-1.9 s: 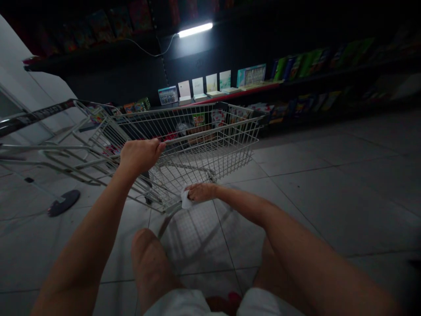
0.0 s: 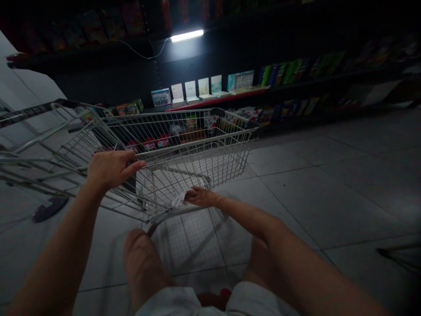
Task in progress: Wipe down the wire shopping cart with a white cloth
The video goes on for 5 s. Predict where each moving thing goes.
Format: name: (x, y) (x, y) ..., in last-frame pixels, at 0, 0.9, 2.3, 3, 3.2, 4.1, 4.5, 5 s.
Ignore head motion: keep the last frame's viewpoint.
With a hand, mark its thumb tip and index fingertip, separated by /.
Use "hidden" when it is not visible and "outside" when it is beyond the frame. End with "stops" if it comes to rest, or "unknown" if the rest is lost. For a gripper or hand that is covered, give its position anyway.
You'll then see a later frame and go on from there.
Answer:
wire shopping cart: (158, 162) (145, 169) (140, 169) (139, 172) (138, 173) (138, 168) stops
white cloth: (180, 201) (231, 155) (223, 137) (200, 175) (196, 183) (214, 165) (223, 157) (241, 154)
left hand: (143, 161)/(131, 166) (148, 164)/(131, 166) (146, 154)/(134, 158) (181, 161)/(169, 153) (177, 153)/(165, 153) (172, 154)/(160, 153) (176, 157)/(161, 152) (174, 160)/(160, 153)
right hand: (194, 198)/(186, 200) (230, 170)/(222, 163) (220, 155)/(211, 142) unknown

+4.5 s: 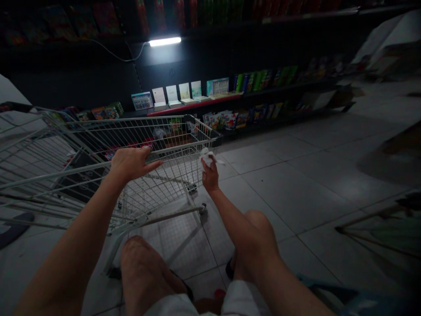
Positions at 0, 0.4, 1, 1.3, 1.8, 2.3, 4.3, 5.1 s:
wire shopping cart: (120, 174) (119, 177) (121, 177) (123, 178) (121, 180) (117, 184) (115, 183) (120, 180)
white cloth: (209, 158) (225, 154) (200, 156) (232, 150) (223, 156) hidden (181, 181) (201, 134)
left hand: (162, 162)/(146, 158) (161, 165)/(145, 159) (162, 169)/(145, 160) (162, 171)/(142, 164) (162, 173)/(142, 166) (160, 177)/(141, 167) (162, 178)/(143, 164) (159, 171)/(140, 167)
right hand: (205, 170)/(200, 160) (216, 169)/(213, 155) (199, 167)/(192, 161) (222, 164)/(219, 152) (215, 169)/(213, 158) unknown

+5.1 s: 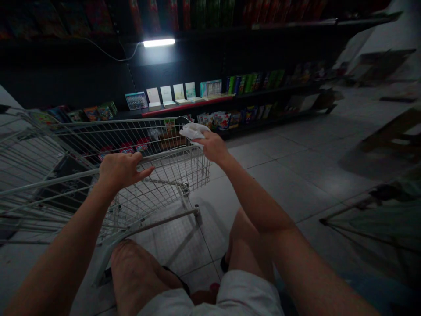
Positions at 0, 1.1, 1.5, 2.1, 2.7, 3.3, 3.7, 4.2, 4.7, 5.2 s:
wire shopping cart: (115, 176) (113, 174) (118, 164) (127, 161) (124, 162) (119, 163) (119, 163) (121, 165) (118, 166) (116, 170)
white cloth: (193, 133) (192, 154) (201, 178) (182, 193) (199, 187) (188, 206) (192, 203) (198, 200) (203, 150) (196, 156)
left hand: (153, 167)/(135, 163) (159, 176)/(144, 178) (190, 172)/(175, 173) (186, 172)/(170, 173) (189, 172)/(173, 173) (189, 173)/(173, 174) (189, 173)/(173, 174) (187, 175)/(171, 176) (184, 184)/(167, 185) (177, 196)/(155, 197)
right hand: (198, 143)/(190, 141) (207, 171)/(190, 167) (191, 194)/(188, 180) (184, 203)/(177, 204) (193, 205)/(191, 191) (183, 224)/(178, 208) (188, 223)/(180, 208) (195, 215)/(191, 202) (194, 171)/(190, 155) (191, 179)/(182, 163)

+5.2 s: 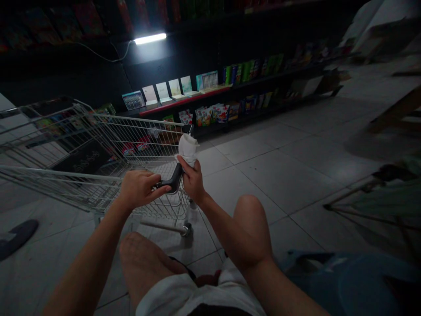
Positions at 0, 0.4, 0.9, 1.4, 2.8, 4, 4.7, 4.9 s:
wire shopping cart: (113, 167) (114, 167) (118, 165) (117, 160) stops
white cloth: (188, 149) (177, 149) (180, 147) (170, 184) (150, 216) (178, 176) (152, 144) (169, 128)
left hand: (170, 186)/(152, 190) (183, 190)/(161, 183) (165, 175)/(164, 178) (147, 181)/(141, 183) (138, 179)/(135, 181) (139, 178)/(135, 180) (143, 177)/(137, 179) (144, 177)/(139, 179)
right hand: (184, 172)/(176, 157) (178, 167)/(168, 156) (174, 170)/(169, 153) (170, 201)/(161, 191) (153, 226)/(150, 228) (163, 195)/(162, 180) (162, 156)/(151, 151) (171, 145)/(161, 139)

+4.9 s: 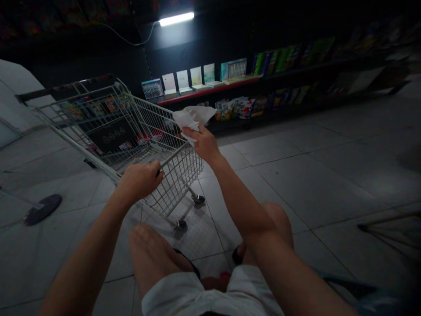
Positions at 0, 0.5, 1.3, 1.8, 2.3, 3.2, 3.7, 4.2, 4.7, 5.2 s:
wire shopping cart: (136, 149) (134, 149) (132, 158) (134, 160) (146, 150) (158, 147) (158, 145) (153, 149) (153, 148) (155, 152)
white cloth: (193, 118) (182, 131) (173, 149) (196, 155) hidden hidden (200, 165) (197, 170) (179, 149) (173, 160)
left hand: (162, 172)/(156, 173) (160, 175)/(153, 176) (123, 199)/(118, 195) (171, 179)/(165, 187) (176, 178)/(163, 182) (176, 167)/(167, 177) (199, 157)/(190, 166) (187, 187)/(185, 178) (197, 187)/(181, 175) (187, 195)/(176, 184)
right hand: (192, 138)/(182, 130) (194, 136)/(184, 137) (185, 161)/(173, 158) (195, 178)/(179, 168) unknown

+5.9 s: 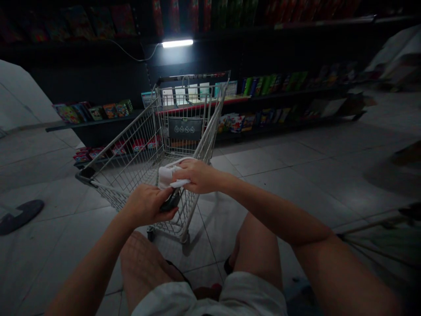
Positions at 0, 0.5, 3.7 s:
wire shopping cart: (170, 156) (176, 161) (183, 167)
white cloth: (171, 175) (159, 162) (151, 184)
left hand: (175, 205)/(173, 192) (160, 171)/(141, 154) (126, 200)/(110, 208)
right hand: (181, 183)/(175, 185) (175, 163)/(157, 159) (149, 189)/(148, 194)

